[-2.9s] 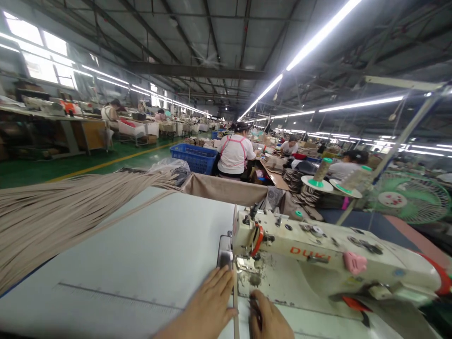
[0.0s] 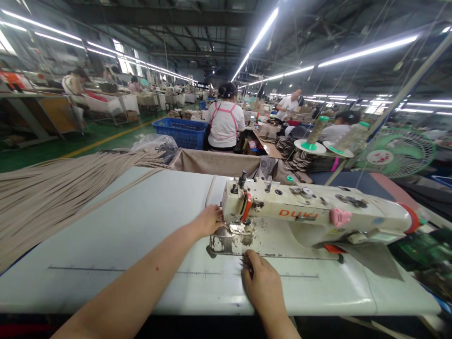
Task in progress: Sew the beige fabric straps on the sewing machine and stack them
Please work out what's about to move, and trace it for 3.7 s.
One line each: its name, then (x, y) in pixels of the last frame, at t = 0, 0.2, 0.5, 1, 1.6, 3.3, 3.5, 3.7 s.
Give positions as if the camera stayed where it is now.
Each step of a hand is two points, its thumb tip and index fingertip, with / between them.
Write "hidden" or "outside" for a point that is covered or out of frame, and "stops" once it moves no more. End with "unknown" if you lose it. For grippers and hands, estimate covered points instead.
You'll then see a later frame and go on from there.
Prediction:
beige fabric strap: hidden (204, 193) (197, 196) (194, 212) (202, 213) (227, 247) stops
small metal thread snips: (248, 264) (247, 265) (247, 265) (246, 264) (235, 280) outside outside outside
right hand: (253, 268)/(246, 255) (252, 268)/(245, 255) (252, 268)/(245, 256) (252, 270)/(245, 258) (235, 277)/(228, 270) outside outside outside

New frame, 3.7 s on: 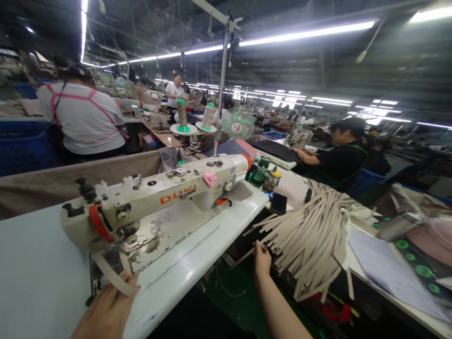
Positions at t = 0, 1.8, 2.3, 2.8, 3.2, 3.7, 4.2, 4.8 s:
beige fabric strap: (112, 275) (138, 289) (124, 283) (110, 256) (102, 238) (90, 212) (93, 205) (101, 202)
beige fabric strap: (254, 250) hidden hidden hidden (176, 262) (172, 265) (162, 274) (132, 291)
small metal thread snips: (263, 248) hidden hidden hidden hidden hidden hidden (149, 293)
left hand: (139, 306)/(144, 262) (125, 290)/(134, 271) (121, 293)/(130, 278) (123, 289)/(131, 276) (125, 290)/(132, 276) (115, 282)/(129, 268) (109, 274)/(124, 266) (115, 235)/(118, 218)

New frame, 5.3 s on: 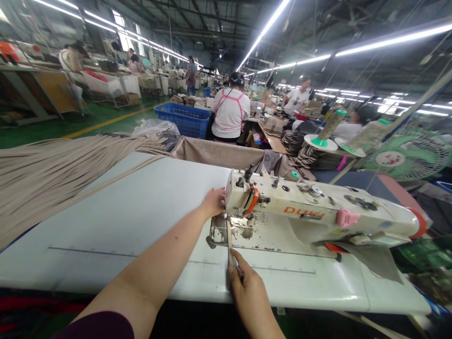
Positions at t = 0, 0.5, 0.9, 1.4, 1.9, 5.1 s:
beige fabric strap: (229, 179) (227, 180) (218, 179) (191, 186) (180, 194) hidden
beige fabric strap: (230, 258) (231, 255) (231, 258) (229, 239) (227, 233) (231, 256)
small metal thread snips: (238, 269) (237, 264) (242, 256) (209, 246) (199, 239) hidden
left hand: (227, 203)/(233, 196) (229, 202)/(231, 199) (219, 193)/(218, 198) (195, 219)/(193, 218) (180, 241)/(180, 237) (226, 258)/(233, 235)
right hand: (232, 264)/(229, 248) (233, 261)/(230, 245) (238, 255)/(237, 245) (208, 240)/(202, 248) (199, 231)/(194, 244) unknown

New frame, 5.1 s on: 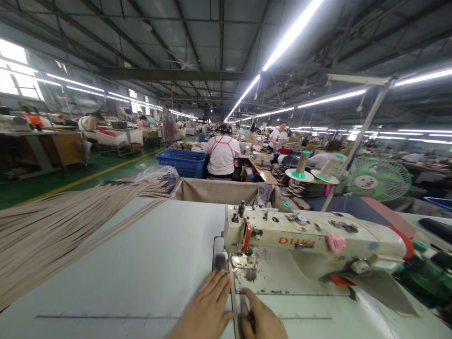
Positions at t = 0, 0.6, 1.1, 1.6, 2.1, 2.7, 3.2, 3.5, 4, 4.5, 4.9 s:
beige fabric strap: (234, 301) (233, 305) (228, 275) (222, 254) (222, 232) (223, 224) (224, 218) (216, 222) (201, 227) (202, 235) (208, 241)
left hand: (230, 311)/(235, 277) (235, 319)/(234, 276) (232, 312)/(234, 280) (234, 312)/(232, 279) (232, 291)/(231, 266) (228, 285)/(231, 265) (230, 249)/(236, 242) unknown

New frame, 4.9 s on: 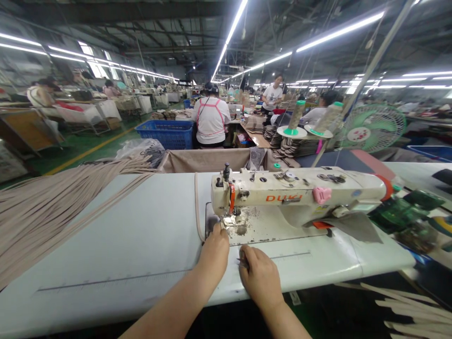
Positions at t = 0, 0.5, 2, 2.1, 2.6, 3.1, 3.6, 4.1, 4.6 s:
beige fabric strap: (196, 207) (187, 211) (218, 228) (216, 222) (215, 217) (205, 228) (165, 307) outside outside
smartphone: hidden hidden hidden hidden hidden hidden (253, 327) outside outside
left hand: (218, 239)/(226, 238) (219, 251)/(226, 252) (226, 265)/(236, 254) (228, 263)/(234, 252) (229, 259)/(232, 248) (226, 259)/(231, 249) (226, 259)/(229, 249) (222, 260)/(229, 248) (229, 261)/(229, 249)
right hand: (249, 262)/(241, 253) (245, 265)/(234, 243) unknown

